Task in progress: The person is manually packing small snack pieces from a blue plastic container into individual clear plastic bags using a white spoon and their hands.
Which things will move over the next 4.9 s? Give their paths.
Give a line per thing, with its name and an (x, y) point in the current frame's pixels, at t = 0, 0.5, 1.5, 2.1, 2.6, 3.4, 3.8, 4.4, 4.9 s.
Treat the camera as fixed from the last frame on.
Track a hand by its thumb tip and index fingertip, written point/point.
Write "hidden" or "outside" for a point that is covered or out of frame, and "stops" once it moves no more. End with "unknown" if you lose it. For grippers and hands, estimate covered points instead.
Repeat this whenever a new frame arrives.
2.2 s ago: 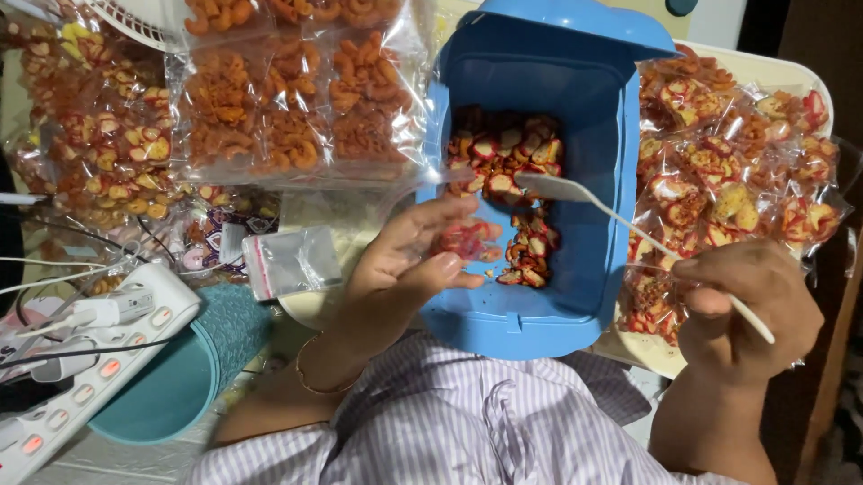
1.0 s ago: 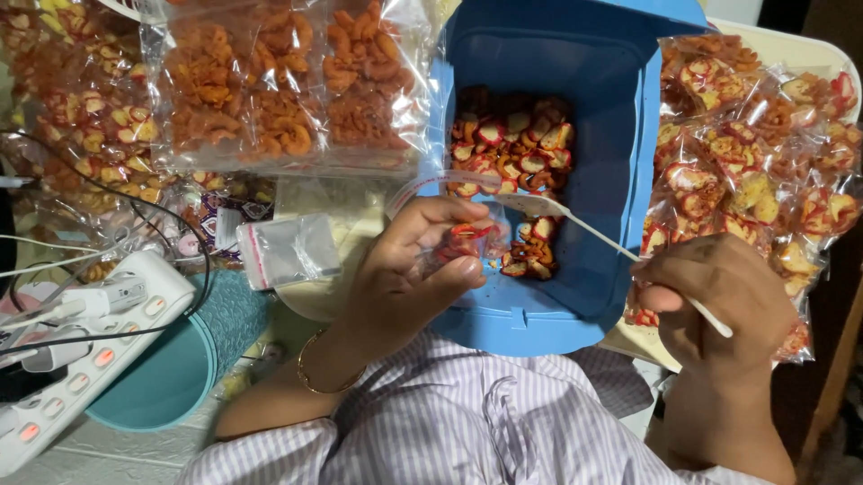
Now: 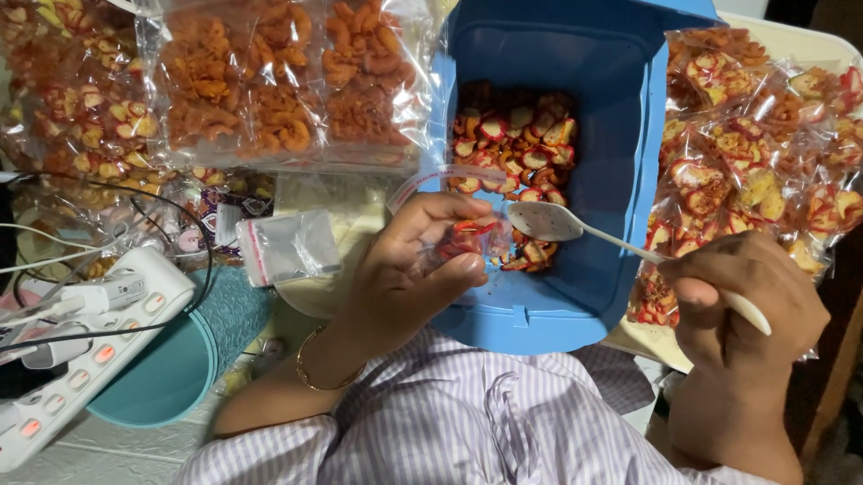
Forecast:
white plastic spoon: (618, 242) (616, 237) (594, 220) (619, 218) (595, 248) (592, 247) (598, 237) (614, 249) (612, 224)
right hand: (684, 283)/(671, 271) (674, 277)/(663, 262) (649, 212)/(634, 218) (685, 262)/(671, 247) (641, 291)/(622, 267) (649, 299)/(629, 276) (669, 290)/(647, 268) (685, 277)/(663, 261) (684, 210)/(662, 214)

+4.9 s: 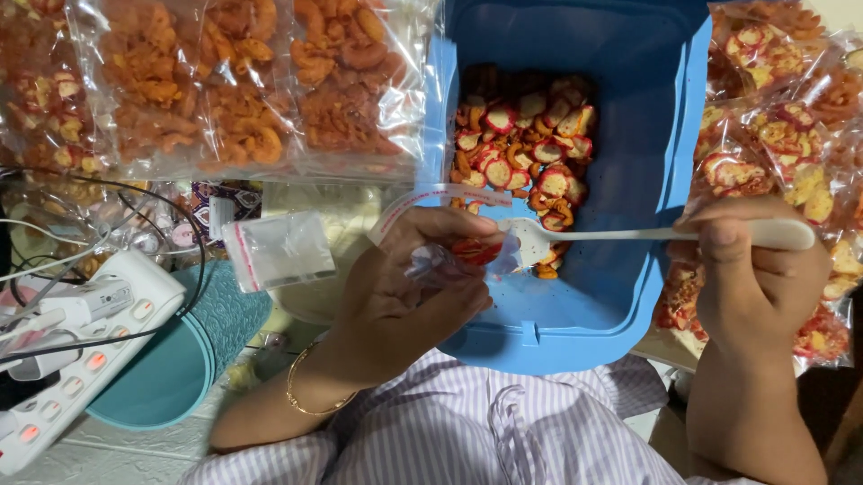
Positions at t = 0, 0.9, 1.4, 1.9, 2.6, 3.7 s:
white plastic spoon: (634, 234) (635, 255) (632, 246) (635, 253) (666, 213) (638, 264)
right hand: (721, 223)/(693, 223) (707, 270)/(682, 262) (706, 262)/(681, 252) (703, 260)/(678, 248) (799, 280)/(761, 253) (708, 327)/(692, 295)

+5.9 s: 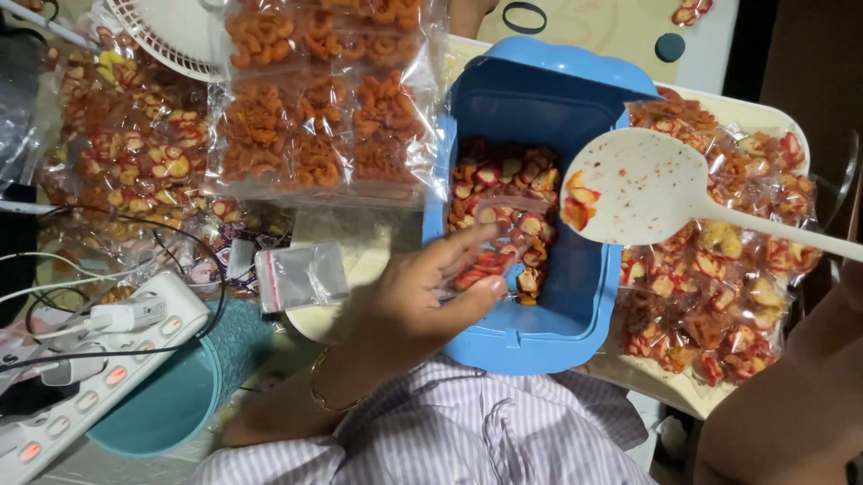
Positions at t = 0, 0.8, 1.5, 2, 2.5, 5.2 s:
white plastic spoon: hidden hidden (601, 220) (612, 212) (611, 206) (697, 228)
small clear bag of red-edged snacks: (491, 248) (481, 237) (461, 238) (464, 236) (464, 235) (501, 220)
left hand: (495, 288)/(500, 230) (485, 272)/(501, 226) (463, 266)/(477, 216) (460, 255)/(472, 213) (438, 255)/(464, 209) (501, 252)/(521, 199)

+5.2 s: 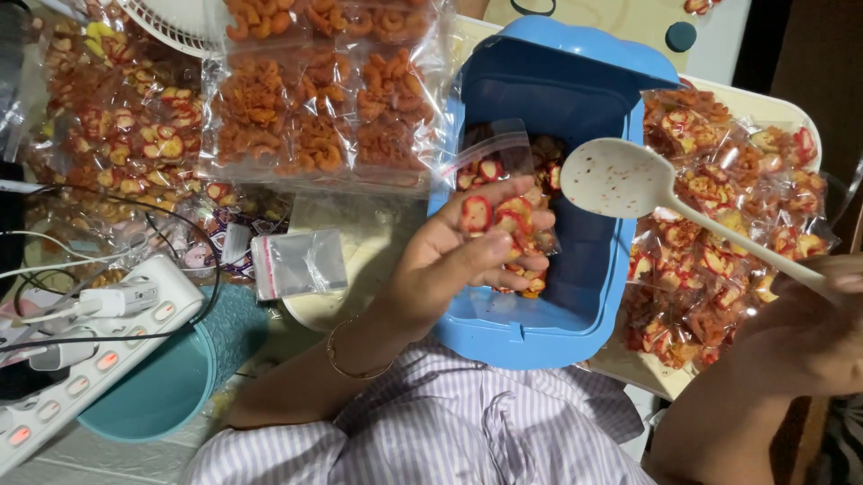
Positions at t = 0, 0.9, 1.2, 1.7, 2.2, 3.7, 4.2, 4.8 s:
white plastic spoon: (701, 220) (577, 263) (595, 236) (579, 256) (560, 263) (619, 257) (638, 257) (663, 257)
small clear bag of red-edged snacks: (502, 205) (427, 223) (427, 224) (430, 223) (429, 223) (426, 223) (514, 237) (476, 215)
left hand: (501, 238)/(523, 184) (446, 246)/(447, 193) (452, 246)/(455, 199) (449, 241)/(457, 199) (448, 240)/(456, 198) (457, 252)/(450, 196) (529, 274)/(543, 219) (477, 239)/(498, 185)
right hand: outside/(826, 287) (646, 302)/(624, 293) (682, 293)/(657, 280) (665, 301)/(639, 302) (604, 296)/(607, 303) (778, 234)/(751, 253) unknown

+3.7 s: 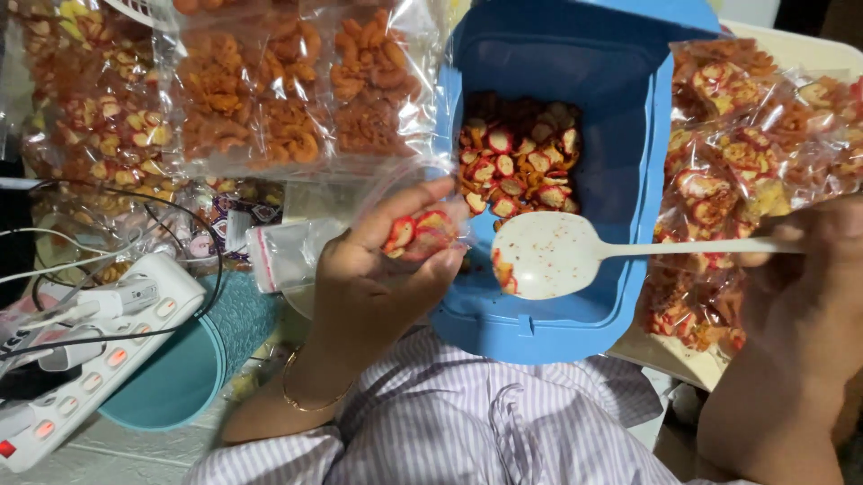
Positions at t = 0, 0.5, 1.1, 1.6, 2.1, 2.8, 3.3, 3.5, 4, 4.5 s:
white plastic spoon: (641, 249) (662, 249) (692, 248) (594, 275) stops
small clear bag of red-edged snacks: (421, 224) (520, 235) (476, 214) (667, 182) (810, 186) (759, 160) (760, 149) (735, 128) (746, 114) (732, 132)
left hand: (455, 256)/(447, 191) (537, 279)/(553, 212) (476, 243)/(500, 178) (664, 243)/(728, 138) (837, 261)/outside (736, 155)/(780, 107) (727, 170)/(768, 57) (650, 120)/(678, 91) (623, 93)/(641, 56) (688, 119)/(695, 88)

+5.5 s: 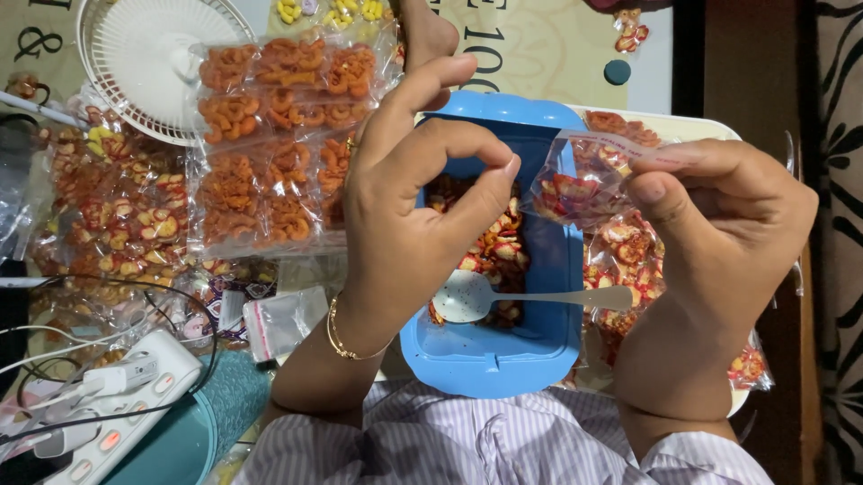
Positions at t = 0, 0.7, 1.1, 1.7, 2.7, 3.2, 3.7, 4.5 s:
small clear bag of red-edged snacks: (584, 179) (586, 179) (580, 190) (555, 194) (508, 220) (506, 221) (505, 222) (497, 222)
left hand: (502, 158)/(508, 164) (500, 148)/(493, 121) (547, 175)/(556, 165) (557, 184)/(564, 165) (558, 207)/(564, 196) (558, 208)/(567, 195) (558, 207)/(566, 197) (550, 206)/(561, 192)
right hand: (636, 171)/(654, 158) (640, 172)/(654, 159) (627, 173)/(640, 157) (573, 171)/(577, 169) (581, 176)/(584, 185) (598, 174)/(600, 188) (599, 171)/(603, 188) (642, 156)/(641, 172)

